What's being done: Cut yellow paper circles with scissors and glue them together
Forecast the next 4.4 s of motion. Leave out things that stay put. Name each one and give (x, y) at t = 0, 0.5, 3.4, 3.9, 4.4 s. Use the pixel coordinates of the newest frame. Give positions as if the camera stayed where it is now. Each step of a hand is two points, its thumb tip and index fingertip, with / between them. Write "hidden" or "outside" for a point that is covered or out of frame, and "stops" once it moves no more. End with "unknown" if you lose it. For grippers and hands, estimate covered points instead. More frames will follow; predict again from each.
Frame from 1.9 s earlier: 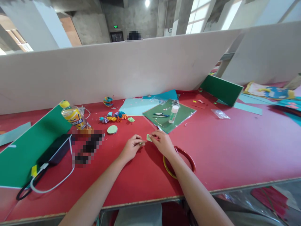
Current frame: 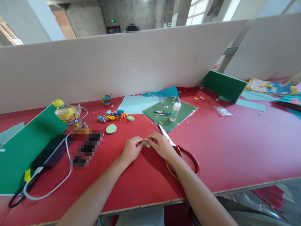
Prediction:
left hand: (146, 141)/(147, 145) (145, 139)/(146, 140) (146, 143)/(145, 143) (147, 144)/(146, 143) (143, 149)/(143, 148)

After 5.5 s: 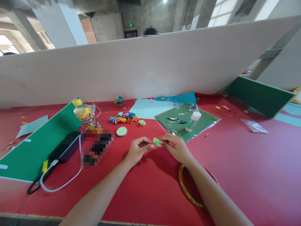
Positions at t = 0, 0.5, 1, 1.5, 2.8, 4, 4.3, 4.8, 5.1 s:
light green paper flower: (157, 142) (155, 149) (157, 148) (156, 149) (157, 152) (158, 155) (156, 151) stops
left hand: (155, 145)/(152, 146) (155, 151)/(151, 151) (155, 149)/(153, 146) (156, 149)/(153, 146) (159, 154)/(153, 153) (156, 153)/(155, 154) (156, 149)/(156, 150) stops
right hand: (161, 141)/(159, 145) (159, 147)/(157, 150) (161, 145)/(159, 149) (160, 144)/(157, 148) (159, 146)/(154, 151) (158, 147)/(152, 150) (157, 146)/(154, 148) (157, 148)/(157, 152) (158, 148)/(156, 152)

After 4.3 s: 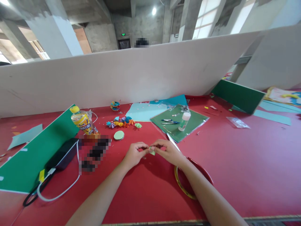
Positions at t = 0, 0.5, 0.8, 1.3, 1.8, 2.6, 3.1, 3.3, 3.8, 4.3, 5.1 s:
light green paper flower: (152, 151) (152, 151) (152, 152) (152, 151) (150, 146) (151, 147) (149, 149) (151, 152) stops
left hand: (152, 149)/(152, 151) (151, 148)/(152, 152) (152, 150)/(154, 151) (154, 151)/(152, 153) (150, 147)/(146, 145) (147, 146)/(150, 139) (147, 145)/(151, 146) (149, 147)/(151, 147) (149, 149)/(153, 148) (149, 147)/(149, 142) (149, 147)/(150, 144)

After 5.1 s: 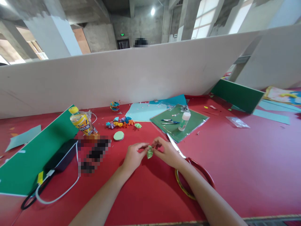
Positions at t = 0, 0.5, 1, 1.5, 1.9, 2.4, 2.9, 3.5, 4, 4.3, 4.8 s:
light green paper flower: (150, 152) (151, 151) (150, 147) (152, 142) (150, 144) (144, 138) (146, 124) (141, 125) (137, 126) (141, 128) (141, 128)
left hand: (149, 148)/(150, 145) (150, 149)/(150, 151) (150, 148)/(148, 150) (148, 146)/(147, 144) (150, 147)/(149, 141) (145, 139)/(143, 136) (147, 131)/(147, 132) (149, 125)/(147, 121) (137, 124)/(132, 122) (139, 125)/(135, 123) (126, 120)/(124, 117)
right hand: (154, 148)/(154, 147) (155, 149)/(154, 151) (155, 141)/(152, 140) (156, 141)/(153, 139) (153, 144)/(154, 144) (156, 138)/(154, 140) (166, 133)/(163, 134) stops

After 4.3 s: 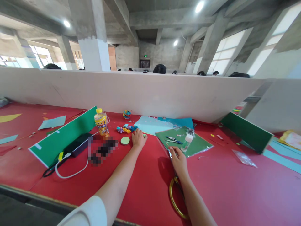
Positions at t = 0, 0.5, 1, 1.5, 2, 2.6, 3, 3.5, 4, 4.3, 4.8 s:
left hand: (146, 135)/(143, 132) (136, 127)/(135, 124) (137, 129)/(135, 126) (126, 127)/(124, 125) (135, 132)/(134, 130) (137, 125)/(135, 123) (140, 127)/(139, 124) (139, 127)/(138, 124) (138, 127)/(137, 124) (139, 125)/(138, 123) (135, 128)/(136, 127)

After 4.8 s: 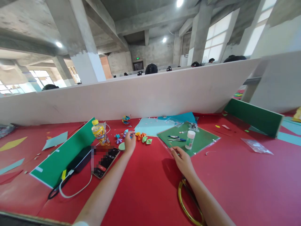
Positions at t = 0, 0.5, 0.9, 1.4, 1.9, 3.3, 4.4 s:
left hand: (134, 134)/(135, 132) (141, 145)/(142, 143) (142, 145)/(142, 140) (142, 144)/(141, 140) (142, 144)/(140, 140) (144, 143)/(142, 136) (142, 143)/(143, 142)
right hand: (171, 147)/(170, 150) (142, 135)/(140, 136) (132, 132)/(130, 132) (134, 134)/(130, 135) (138, 132)/(136, 132) (145, 136)/(143, 136) (143, 138)/(141, 135)

